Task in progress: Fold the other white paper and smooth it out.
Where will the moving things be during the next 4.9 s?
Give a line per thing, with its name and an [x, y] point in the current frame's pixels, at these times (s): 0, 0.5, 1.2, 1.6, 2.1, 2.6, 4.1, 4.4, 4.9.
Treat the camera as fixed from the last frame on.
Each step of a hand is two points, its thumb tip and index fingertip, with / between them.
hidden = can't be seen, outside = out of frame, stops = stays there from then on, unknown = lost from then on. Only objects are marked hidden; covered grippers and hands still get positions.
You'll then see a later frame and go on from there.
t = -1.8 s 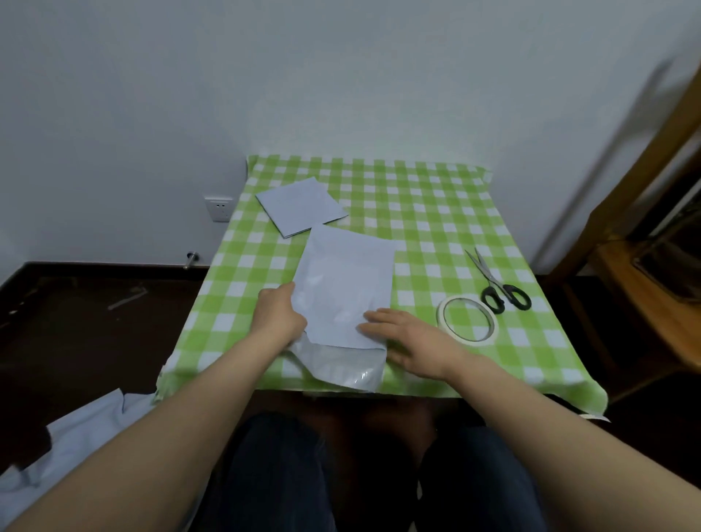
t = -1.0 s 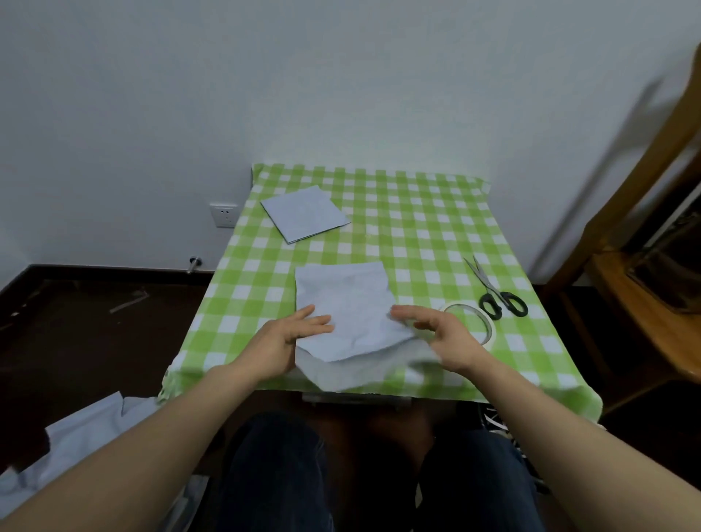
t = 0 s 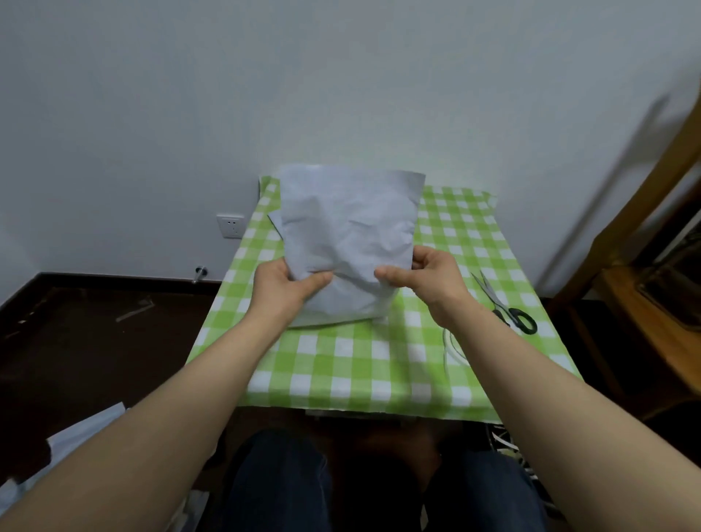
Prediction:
white paper sheet: [348, 250] [351, 319] [352, 315] [351, 318] [348, 331] [352, 335] stops
left hand: [330, 274]/[320, 262] [313, 351]/[320, 345] [319, 326]/[296, 346] [314, 325]/[299, 347] [299, 329]/[288, 308] [366, 331]/[363, 306] [374, 328]/[358, 300] [375, 328]/[358, 300] [364, 322]/[360, 300]
right hand: [377, 272]/[383, 259] [395, 344]/[392, 336] [393, 322]/[415, 337] [393, 321]/[417, 335] [396, 329]/[415, 342] [395, 302]/[403, 326] [393, 309]/[402, 320] [395, 309]/[405, 320] [364, 306]/[358, 305]

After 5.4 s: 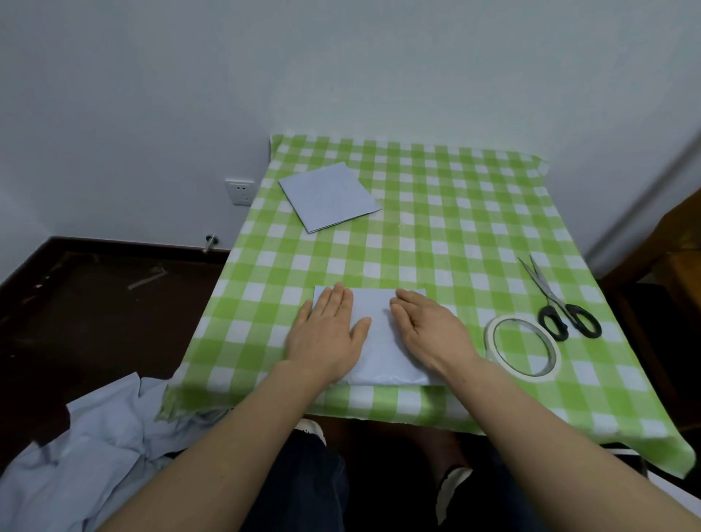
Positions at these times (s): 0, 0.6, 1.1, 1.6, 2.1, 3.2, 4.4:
left hand: [363, 314]/[346, 283] [361, 316]/[333, 284] [367, 311]/[346, 283] [373, 313]/[348, 284] [366, 310]/[348, 284] [372, 317]/[361, 288] [370, 320]/[358, 284]
right hand: [394, 304]/[387, 296] [394, 304]/[387, 296] [394, 305]/[388, 297] [399, 295]/[403, 298] [378, 308]/[373, 299] [404, 301]/[404, 298] [380, 323]/[383, 291]

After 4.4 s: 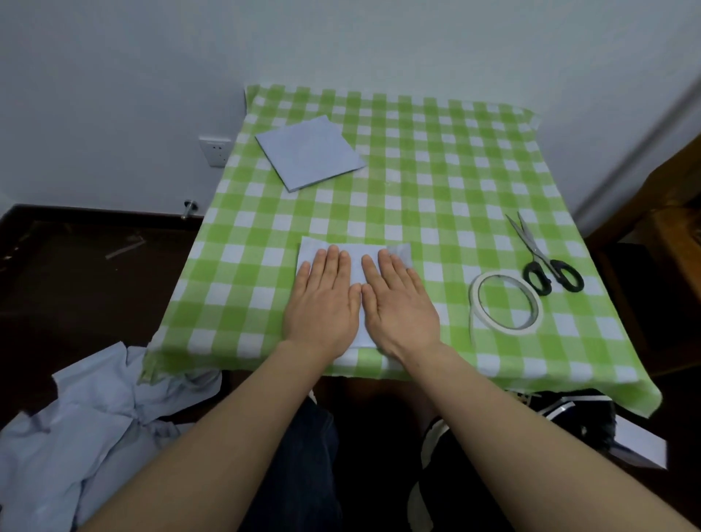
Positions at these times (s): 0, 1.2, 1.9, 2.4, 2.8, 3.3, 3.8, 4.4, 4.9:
right hand: [364, 281]/[368, 249] [366, 283]/[368, 250] [365, 287]/[366, 253] [365, 287]/[367, 253] [368, 289]/[367, 251] [368, 290]/[367, 251] [359, 269]/[364, 241] [359, 270]/[362, 239] [363, 265]/[366, 238]

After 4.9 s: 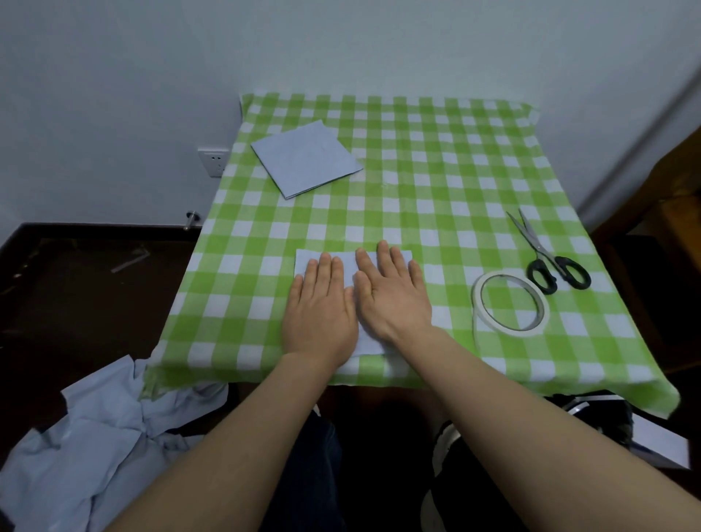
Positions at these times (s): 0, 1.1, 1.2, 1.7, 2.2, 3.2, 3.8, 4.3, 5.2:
white paper sheet: [354, 301] [354, 301] [355, 301] [355, 302] [356, 302] [355, 302] [354, 305] [356, 305] [368, 308]
left hand: [346, 284]/[332, 251] [347, 285]/[337, 251] [348, 285]/[338, 251] [347, 282]/[338, 253] [363, 289]/[354, 253] [350, 283]/[334, 248] [344, 293]/[331, 257] [350, 285]/[342, 249] [358, 278]/[356, 242]
right hand: [362, 271]/[364, 243] [368, 298]/[368, 259] [368, 298]/[368, 259] [368, 291]/[369, 259] [377, 287]/[381, 255] [372, 281]/[375, 250] [361, 294]/[363, 260] [365, 288]/[368, 254] [433, 287]/[438, 257]

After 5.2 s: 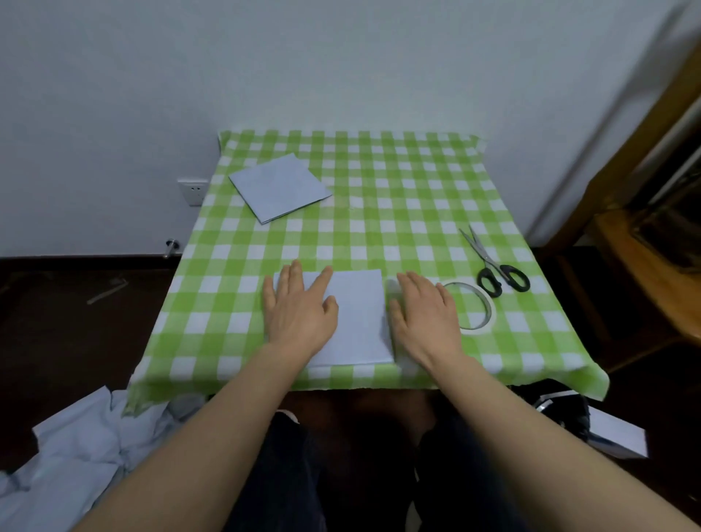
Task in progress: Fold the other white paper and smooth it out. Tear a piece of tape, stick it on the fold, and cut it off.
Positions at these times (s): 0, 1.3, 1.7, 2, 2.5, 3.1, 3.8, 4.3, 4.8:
roll of white tape: [467, 306] [418, 315] [405, 292] [398, 291] [384, 293] [399, 310] [424, 315] [432, 302] [427, 289]
left hand: [327, 291]/[325, 260] [421, 317]/[421, 282] [405, 291]/[399, 285] [404, 286]/[391, 285] [334, 262]/[365, 264] [340, 252]/[341, 260] [316, 240]/[311, 242] [304, 247]/[295, 256] [286, 253]/[274, 261]
right hand: [393, 295]/[398, 269] [439, 303]/[433, 312] [397, 316]/[412, 277] [376, 332]/[372, 319] [383, 335]/[366, 315] [389, 320]/[375, 311] [400, 281]/[393, 274] [410, 272]/[400, 278] [397, 266]/[390, 280]

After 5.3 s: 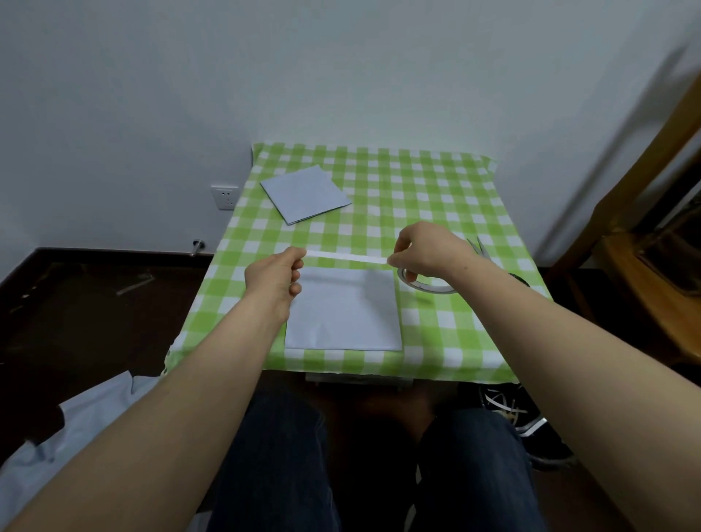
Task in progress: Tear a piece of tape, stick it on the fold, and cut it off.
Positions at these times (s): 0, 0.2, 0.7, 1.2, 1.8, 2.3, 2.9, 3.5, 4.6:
roll of white tape: [429, 277] [429, 275] [442, 265] [435, 239] [429, 240] stops
left hand: [306, 253]/[297, 258] [308, 254]/[302, 260] [336, 238]/[329, 242] [356, 232]/[353, 230] [332, 242]/[326, 219] [316, 290]/[313, 259] [313, 270]/[318, 256] [309, 261]/[315, 256] [323, 303]/[304, 254]
right hand: [397, 257]/[397, 260] [403, 252]/[395, 256] [425, 236]/[417, 237] [427, 251]/[424, 242] [427, 255]/[424, 237] [379, 286]/[382, 268] [390, 281]/[394, 278] [403, 266]/[399, 259] [401, 276]/[404, 261]

